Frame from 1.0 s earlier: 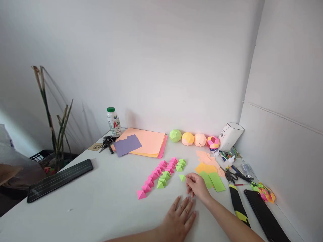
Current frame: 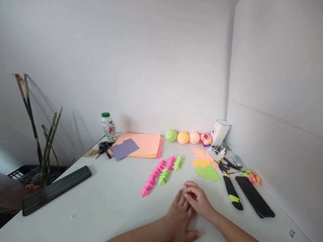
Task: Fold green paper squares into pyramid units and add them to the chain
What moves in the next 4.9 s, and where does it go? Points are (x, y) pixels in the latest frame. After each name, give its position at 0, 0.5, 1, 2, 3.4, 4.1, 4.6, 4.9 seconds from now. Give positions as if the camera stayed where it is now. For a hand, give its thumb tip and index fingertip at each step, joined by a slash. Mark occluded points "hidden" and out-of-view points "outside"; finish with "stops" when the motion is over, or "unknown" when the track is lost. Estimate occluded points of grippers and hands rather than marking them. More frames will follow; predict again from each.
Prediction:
green paper square: (212, 173) (212, 173) (212, 173) (212, 173) (214, 174) (206, 170) (184, 189) (183, 188)
left hand: (202, 237)/(200, 200) (201, 234)/(200, 198) (199, 232)/(200, 199) (198, 234)/(202, 202) (197, 236)/(200, 203) (198, 234)/(200, 203) (184, 181)/(184, 176) (183, 179)/(186, 178)
right hand: (186, 192)/(184, 194) (185, 191)/(182, 194) (186, 190)/(183, 193) (187, 191)/(183, 194) (203, 174)/(199, 176) (202, 172)/(198, 173) (188, 191)/(184, 189) (186, 196)/(183, 194)

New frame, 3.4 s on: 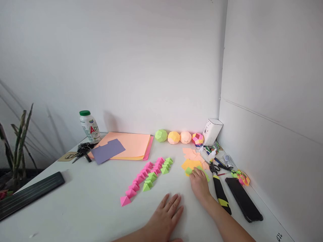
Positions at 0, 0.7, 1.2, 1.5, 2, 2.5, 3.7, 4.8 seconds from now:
green paper square: (204, 175) (195, 172) (168, 194) (168, 193) (170, 190) (169, 191) (170, 193) (170, 194)
left hand: outside/(186, 209) outside/(186, 209) (169, 186)/(170, 180) (168, 184)/(172, 182) (168, 190)/(175, 187) (170, 193)/(173, 184) (172, 193)/(173, 192) (172, 191)/(172, 199)
right hand: (193, 175)/(189, 177) (190, 174)/(187, 176) (174, 197)/(169, 195) (172, 202)/(168, 200) (173, 193)/(172, 196) stops

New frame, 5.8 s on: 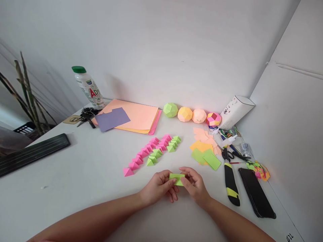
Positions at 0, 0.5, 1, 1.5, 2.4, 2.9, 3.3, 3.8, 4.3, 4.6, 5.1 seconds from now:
left hand: (178, 178)/(175, 183) (178, 178)/(175, 183) (177, 178)/(174, 183) (176, 185)/(176, 189) (175, 182)/(176, 185) (177, 182)/(174, 186) (173, 169)/(172, 175) (173, 173)/(174, 177) (176, 175)/(175, 177) (178, 180)/(178, 177) (175, 169)/(173, 177)
right hand: (181, 178)/(179, 171) (179, 181)/(177, 176) (178, 183)/(177, 179) (177, 189)/(181, 193) (178, 185)/(181, 186) (178, 181)/(181, 187) (180, 178)/(183, 183) (180, 178)/(175, 178) (181, 180)/(175, 176) (181, 175)/(177, 177) (186, 178)/(184, 170)

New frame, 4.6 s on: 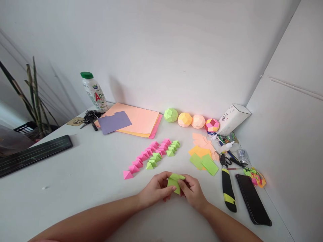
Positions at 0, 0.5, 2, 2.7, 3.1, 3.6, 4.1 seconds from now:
left hand: (177, 185)/(177, 181) (174, 174)/(172, 182) (178, 183)/(175, 188) (178, 182)/(174, 189) (176, 179)/(176, 183) (176, 181)/(177, 184) (178, 185)/(174, 190)
right hand: (179, 180)/(176, 182) (184, 183)/(182, 175) (178, 182)/(180, 185) (178, 181)/(179, 185) (178, 181)/(178, 185) (179, 180)/(180, 191) (179, 180)/(180, 191)

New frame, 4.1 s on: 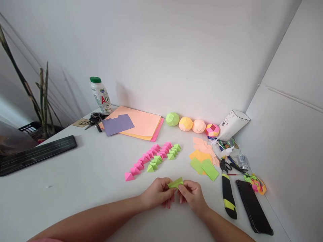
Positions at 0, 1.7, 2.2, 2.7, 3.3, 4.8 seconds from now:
green paper square: (176, 184) hidden hidden (173, 191) (179, 187) (179, 182)

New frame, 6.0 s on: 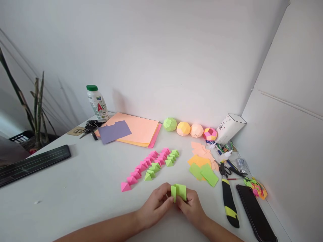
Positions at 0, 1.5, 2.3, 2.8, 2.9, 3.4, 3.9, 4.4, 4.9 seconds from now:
green paper square: (179, 192) (175, 194) (172, 190) (176, 191) (176, 190) stops
left hand: (175, 197)/(176, 200) (174, 188)/(171, 199) (170, 182)/(170, 193) (173, 190)/(173, 199) (176, 196)/(175, 200) (175, 193)/(173, 200) (174, 191)/(174, 195) stops
right hand: (175, 194)/(178, 207) (182, 192)/(182, 183) (175, 203)/(173, 191) (177, 194)/(176, 198) (178, 193)/(177, 199) (179, 191)/(178, 194) (177, 190)/(176, 196) (178, 186)/(176, 197) (178, 187)/(176, 199)

